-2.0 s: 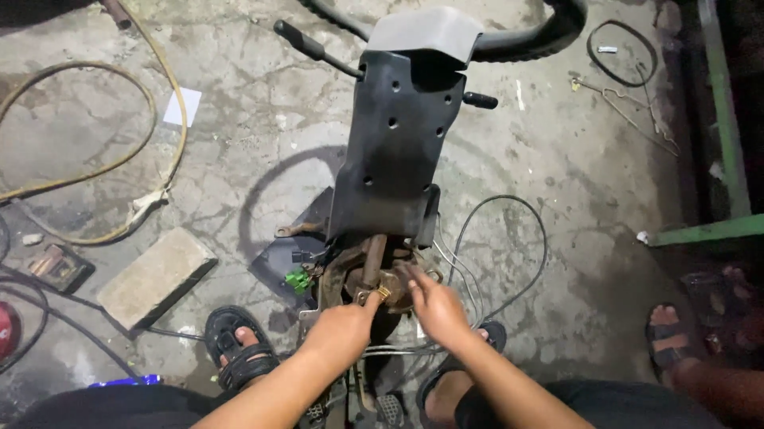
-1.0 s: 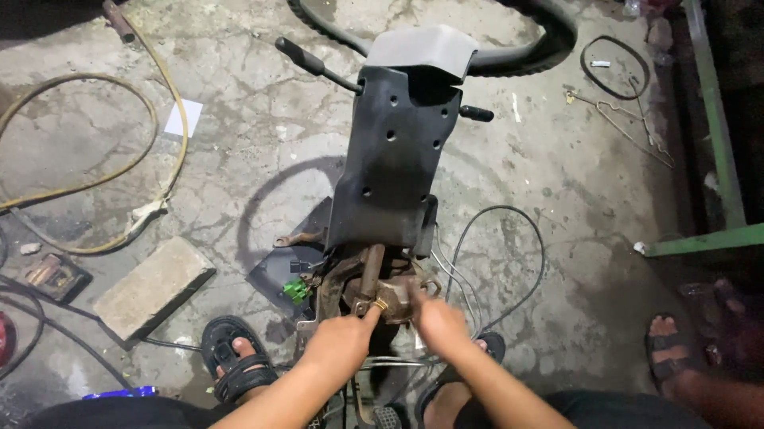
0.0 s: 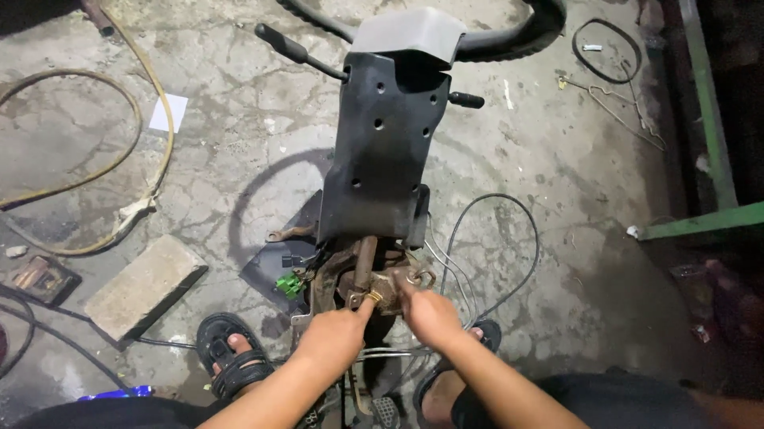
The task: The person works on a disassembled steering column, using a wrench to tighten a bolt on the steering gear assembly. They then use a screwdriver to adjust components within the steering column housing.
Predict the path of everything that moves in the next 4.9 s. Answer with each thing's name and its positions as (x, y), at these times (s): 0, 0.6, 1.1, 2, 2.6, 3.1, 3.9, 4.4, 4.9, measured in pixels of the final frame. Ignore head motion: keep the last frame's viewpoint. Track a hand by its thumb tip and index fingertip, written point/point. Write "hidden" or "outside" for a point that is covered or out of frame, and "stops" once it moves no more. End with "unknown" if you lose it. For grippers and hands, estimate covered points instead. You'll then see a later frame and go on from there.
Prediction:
left hand: (342, 333)/(369, 301) (342, 332)/(369, 300) (338, 331)/(368, 300) (342, 329)/(366, 303) (338, 332)/(367, 300) (351, 315)/(364, 295) (351, 323)/(340, 337) (342, 323)/(336, 340) (351, 322)/(374, 297)
right hand: (404, 297)/(395, 272) (403, 296)/(396, 272) (408, 289)/(401, 269) (402, 300)/(392, 279) (403, 301)/(395, 275) (381, 282)/(381, 287) (358, 285)/(353, 286) (360, 289)/(355, 291) (408, 310)/(402, 300)

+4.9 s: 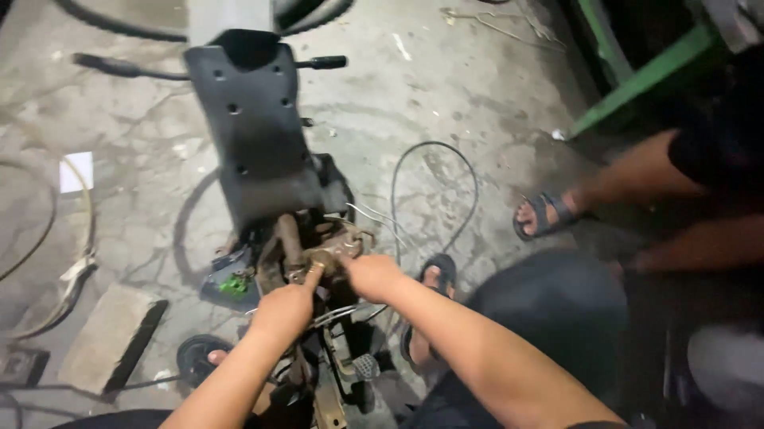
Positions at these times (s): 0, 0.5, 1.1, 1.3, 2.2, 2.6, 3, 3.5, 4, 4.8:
left hand: (299, 297)/(316, 269) (294, 307)/(315, 277) (290, 319)/(318, 273) (292, 318)/(317, 274) (288, 319)/(317, 273) (309, 287)/(319, 260) (312, 292)/(324, 264) (292, 319)/(320, 272) (296, 318)/(320, 272) (296, 311)/(320, 266)
right hand: (351, 270)/(346, 263) (348, 271)/(343, 262) (346, 259)/(335, 245) (346, 266)/(332, 250) (349, 269)/(332, 250) (349, 264)/(343, 259) (354, 258)/(348, 250) (351, 257)/(338, 242) (346, 268)/(331, 249) (349, 262)/(339, 245)

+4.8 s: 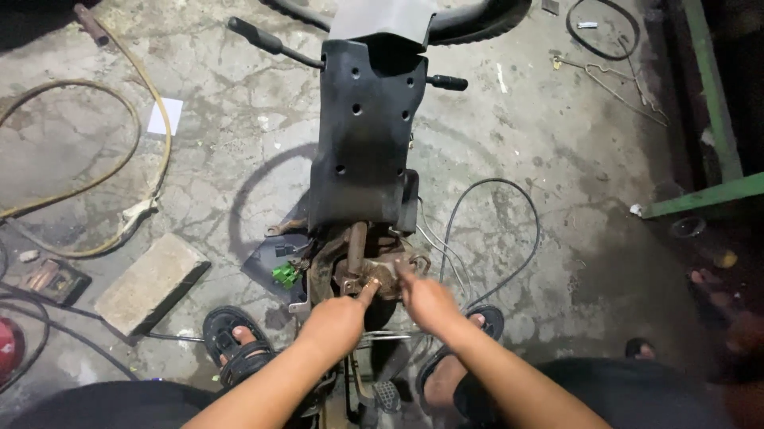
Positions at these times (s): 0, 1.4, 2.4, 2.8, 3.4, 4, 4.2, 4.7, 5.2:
left hand: (341, 322)/(375, 282) (341, 313)/(370, 275) (353, 303)/(376, 268) (341, 323)/(374, 279) (338, 322)/(374, 279) (337, 318)/(374, 278) (336, 318)/(374, 277) (339, 318)/(374, 277) (353, 327)/(378, 292)
right hand: (404, 287)/(396, 265) (396, 291)/(393, 277) (400, 291)/(391, 265) (422, 289)/(401, 259) (403, 273)/(395, 254) stops

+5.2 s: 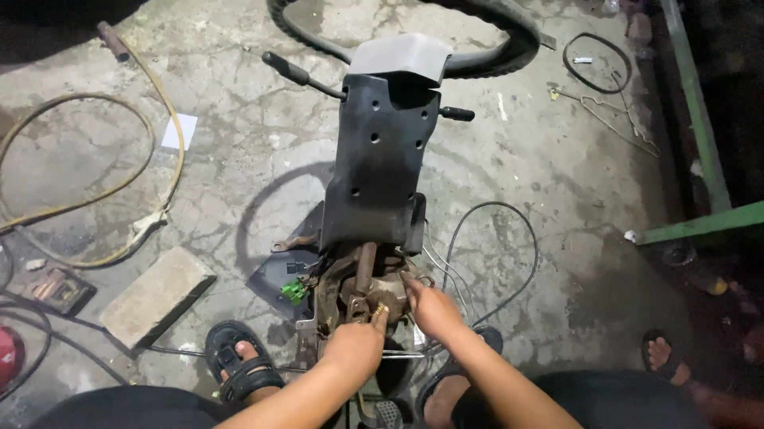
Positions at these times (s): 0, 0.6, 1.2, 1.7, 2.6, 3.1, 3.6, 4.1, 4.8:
small brass wire brush with red handle: (381, 312) (370, 337) hidden hidden hidden hidden (358, 296) (348, 283) (330, 302)
left hand: (360, 342)/(385, 307) (352, 366)/(367, 349) (290, 325)/(297, 329) (303, 306)/(296, 313) (298, 310)/(302, 308) (289, 315)/(296, 314) (327, 306)/(365, 279) (340, 295)/(334, 291) (318, 314)/(314, 305)
right hand: (410, 295)/(402, 275) (406, 299)/(399, 278) (375, 331)/(345, 308) (374, 310)/(348, 293) (356, 310)/(344, 296) (340, 302)/(338, 291) (408, 333)/(397, 320) (416, 325)/(403, 311) (386, 299)/(358, 281)

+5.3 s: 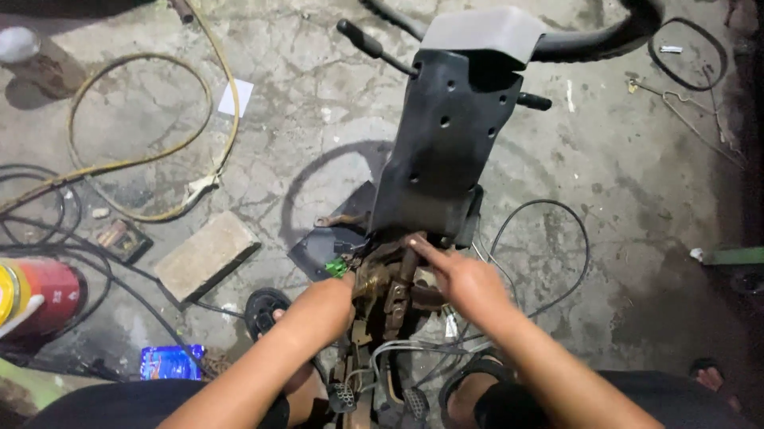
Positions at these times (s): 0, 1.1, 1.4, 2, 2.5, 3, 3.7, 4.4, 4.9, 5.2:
small brass wire brush with red handle: (361, 286) (357, 275) (349, 272) (348, 273) (368, 270) (409, 315) (392, 315) (387, 314) stops
left hand: (347, 312)/(346, 291) (368, 282)/(360, 282) (358, 272)/(347, 276) (356, 275)/(349, 273) (379, 276)/(373, 263) (409, 307)/(406, 313) (401, 325)/(389, 323) (397, 322)/(380, 319) stops
right hand: (436, 275)/(410, 247) (422, 290)/(401, 262) (419, 295)/(394, 270) (419, 290)/(393, 269) (432, 285)/(411, 263) (455, 265)/(434, 241) (431, 278)/(408, 250) (427, 291)/(402, 267) (439, 279)/(408, 252) (434, 275)/(410, 251)

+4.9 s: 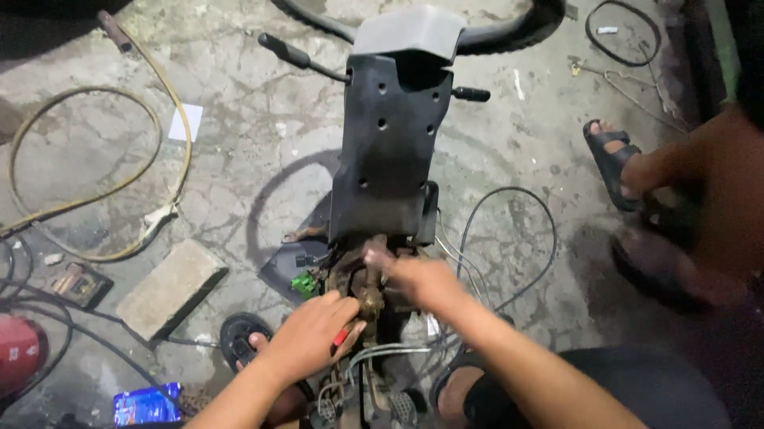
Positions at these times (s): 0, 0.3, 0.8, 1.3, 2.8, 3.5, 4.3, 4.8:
small brass wire brush with red handle: (353, 321) (351, 318) (354, 304) (383, 293) (351, 303) (354, 305) (353, 308) (356, 318)
left hand: (364, 326)/(349, 326) (362, 323)/(345, 324) (366, 305)/(352, 305) (375, 296)/(380, 295) (358, 304)/(345, 303) (362, 307)/(348, 307) (362, 311)/(349, 309) (341, 330)/(350, 317)
right hand: (406, 279)/(371, 257) (401, 275)/(372, 255) (414, 280)/(379, 259) (425, 266)/(417, 241) (390, 248)/(378, 259) (390, 253)/(381, 262) (385, 280)/(366, 298) (381, 277)/(371, 294)

